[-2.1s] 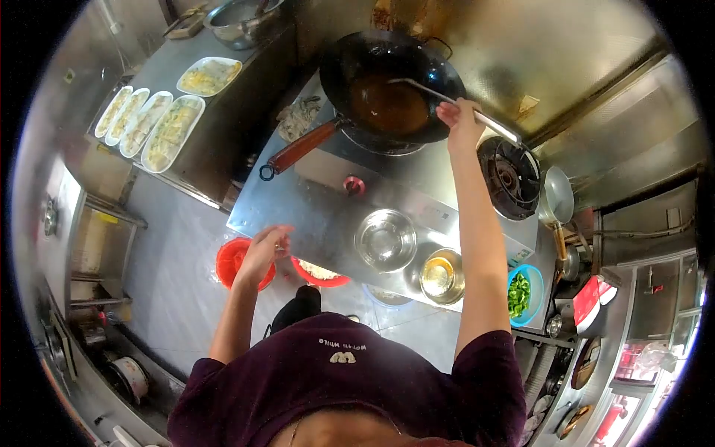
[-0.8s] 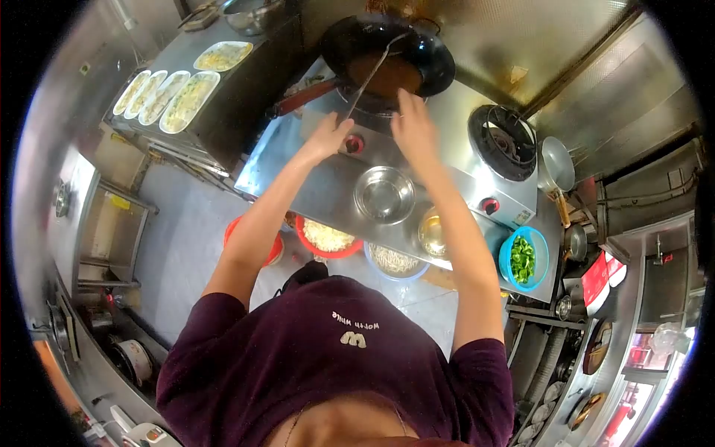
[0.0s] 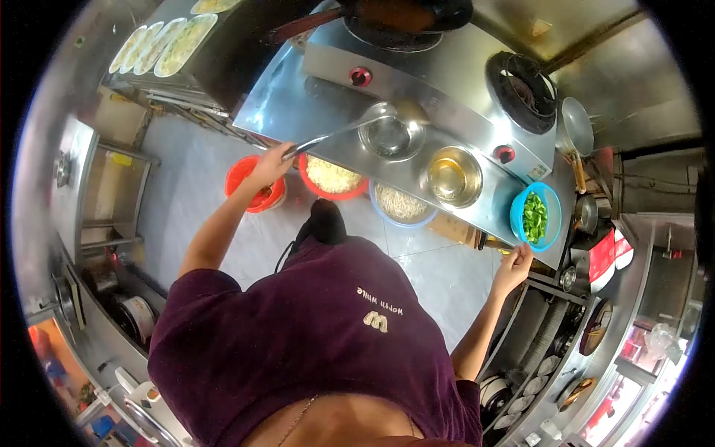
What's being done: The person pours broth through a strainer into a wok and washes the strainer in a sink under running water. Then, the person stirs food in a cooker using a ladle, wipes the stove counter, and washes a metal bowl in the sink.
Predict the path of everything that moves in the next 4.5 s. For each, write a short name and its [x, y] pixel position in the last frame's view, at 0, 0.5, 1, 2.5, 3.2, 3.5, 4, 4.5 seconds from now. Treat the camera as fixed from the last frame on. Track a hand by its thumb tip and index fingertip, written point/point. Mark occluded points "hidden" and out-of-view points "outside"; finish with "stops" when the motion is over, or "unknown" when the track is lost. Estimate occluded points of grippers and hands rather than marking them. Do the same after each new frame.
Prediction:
long metal ladle: [349, 130] [343, 121] [335, 119] stops
black wok with wooden handle: [404, 11] [404, 11] [404, 11] [404, 11] [398, 9] [401, 13] [420, 24] [465, 170]
beige cleaning cloth: [304, 20] [304, 20] [305, 20] [513, 103] outside outside [526, 4] [595, 195]
left hand: [293, 158]/[294, 152] [286, 123]/[289, 113] [305, 32]/[310, 18] [348, 32]/[344, 3] outside outside outside [317, 61]/[328, 41]
right hand: [517, 250]/[523, 243] [496, 183]/[502, 176] [472, 129]/[477, 121] [529, 108]/[522, 101] outside outside outside [605, 188]/[601, 190]

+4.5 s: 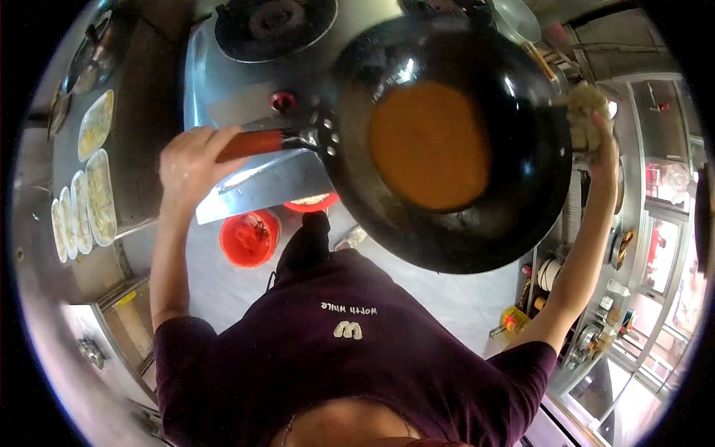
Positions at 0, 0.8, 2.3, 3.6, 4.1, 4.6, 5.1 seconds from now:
black wok with wooden handle: [447, 143] [484, 230] [494, 215] stops
beige cleaning cloth: [587, 117] [580, 225] [590, 197] [594, 189] [592, 198] [593, 203] [593, 193]
left hand: [239, 157]/[233, 129] [349, 209]/[354, 186] [355, 200]/[356, 178] stops
right hand: [597, 113]/[590, 108] [588, 221]/[585, 214] [596, 188]/[592, 187] [599, 180]/[598, 180] [599, 187]/[595, 189] [599, 193]/[596, 194] [597, 184]/[595, 184]

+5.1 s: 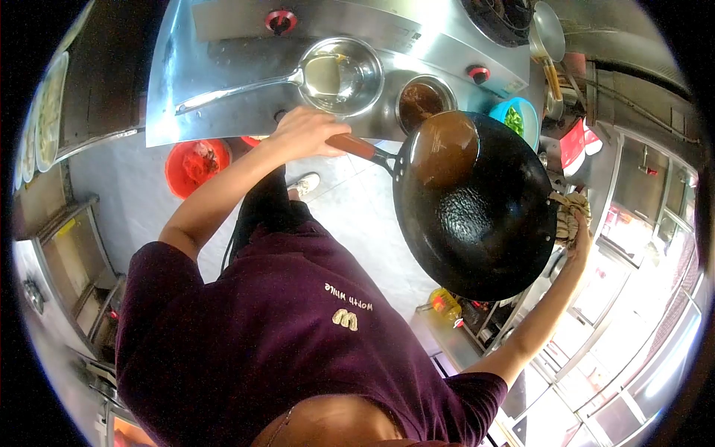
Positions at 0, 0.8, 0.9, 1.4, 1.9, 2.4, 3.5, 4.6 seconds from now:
black wok with wooden handle: [474, 206] [473, 202] [471, 200] [473, 194] [539, 234] [517, 199] outside outside
beige cleaning cloth: [571, 218] [566, 226] [561, 231] [544, 242] [579, 284] [575, 251] outside [513, 33]
left hand: [340, 153]/[343, 130] [341, 144]/[347, 120] [343, 138]/[351, 114] [374, 112]/[394, 90] [525, 124]/[536, 81] [422, 68]/[435, 27] unknown
right hand: [578, 212]/[574, 211] [574, 223]/[570, 220] [568, 227]/[565, 222] [551, 242]/[548, 232] [588, 284]/[585, 265] [586, 249]/[583, 235] unknown

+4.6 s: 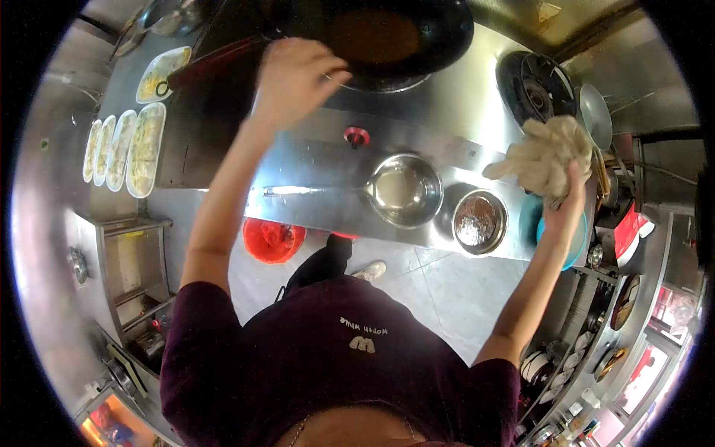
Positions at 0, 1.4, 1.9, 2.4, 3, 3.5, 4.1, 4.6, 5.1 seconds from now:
beige cleaning cloth: [545, 158] [345, 100] [230, 121] [384, 115] [473, 57] [456, 80] [558, 244] [517, 241] [482, 207]
small steel bowl: [479, 221] [479, 221] [479, 221] [479, 221] [479, 221] [479, 221] [479, 221] [483, 225] [463, 229]
left hand: [336, 71]/[332, 58] [278, 185]/[276, 178] [245, 190]/[246, 185] [298, 167]/[298, 161] [298, 191]/[297, 191] [324, 186]/[324, 183] [461, 239]/[452, 229] [459, 232]/[455, 223] [429, 244]/[426, 233]
right hand: [577, 164]/[572, 150] [328, 114]/[330, 94] [247, 113]/[245, 101] [394, 123]/[388, 103] [469, 44]/[468, 35] [453, 78]/[465, 62] [570, 254]/[574, 240] [528, 250]/[537, 239] [469, 204]/[480, 189]

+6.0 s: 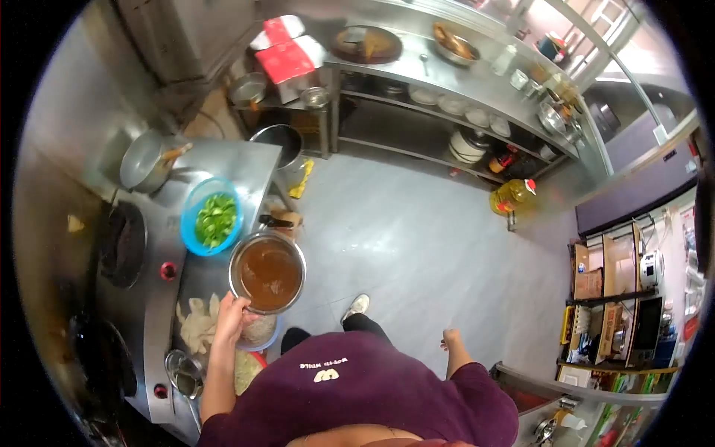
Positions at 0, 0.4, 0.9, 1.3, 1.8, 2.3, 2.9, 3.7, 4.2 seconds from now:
small steel bowl: [267, 273] [393, 172] [470, 107] [488, 92] [501, 82] [498, 77] [480, 61] stops
steel basin with cooked duck: [456, 46] [456, 46] [456, 46] [456, 46] [456, 46] [445, 51] [436, 54] [431, 57] [448, 44]
left hand: [246, 298]/[248, 288] [376, 180]/[377, 176] [457, 101]/[456, 102] [480, 83]/[477, 85] [460, 57]/[460, 63] [428, 43]/[427, 46] [416, 37]/[414, 40] [414, 40]/[412, 41] [498, 50]/[494, 49]
right hand: [443, 330]/[442, 332] [455, 213]/[448, 212] [490, 117]/[489, 119] [503, 98]/[501, 98] [513, 88]/[512, 87] [508, 82]/[508, 82] [489, 65]/[490, 65] [493, 67]/[494, 67] [517, 79]/[515, 80]

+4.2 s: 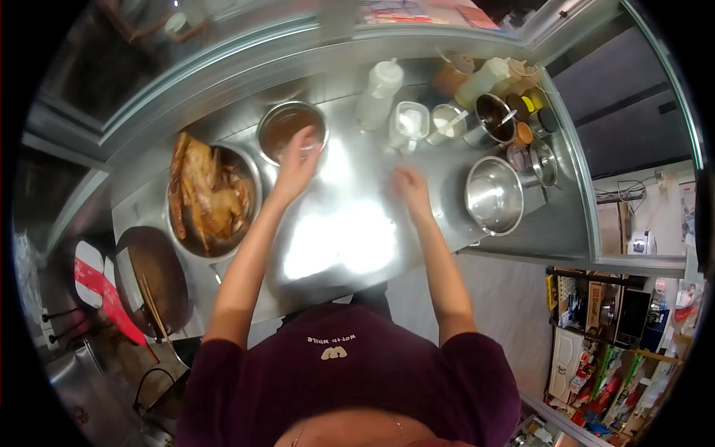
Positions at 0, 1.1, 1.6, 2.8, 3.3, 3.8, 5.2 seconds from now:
large empty steel bowl: [494, 196] [495, 197] [542, 309] outside outside outside outside
left hand: [313, 145]/[307, 131] [435, 84]/[425, 78] [471, 261]/[468, 257] outside outside outside outside
right hand: [398, 174]/[394, 169] [513, 225]/[507, 224] [529, 337]/[529, 333] outside outside outside outside

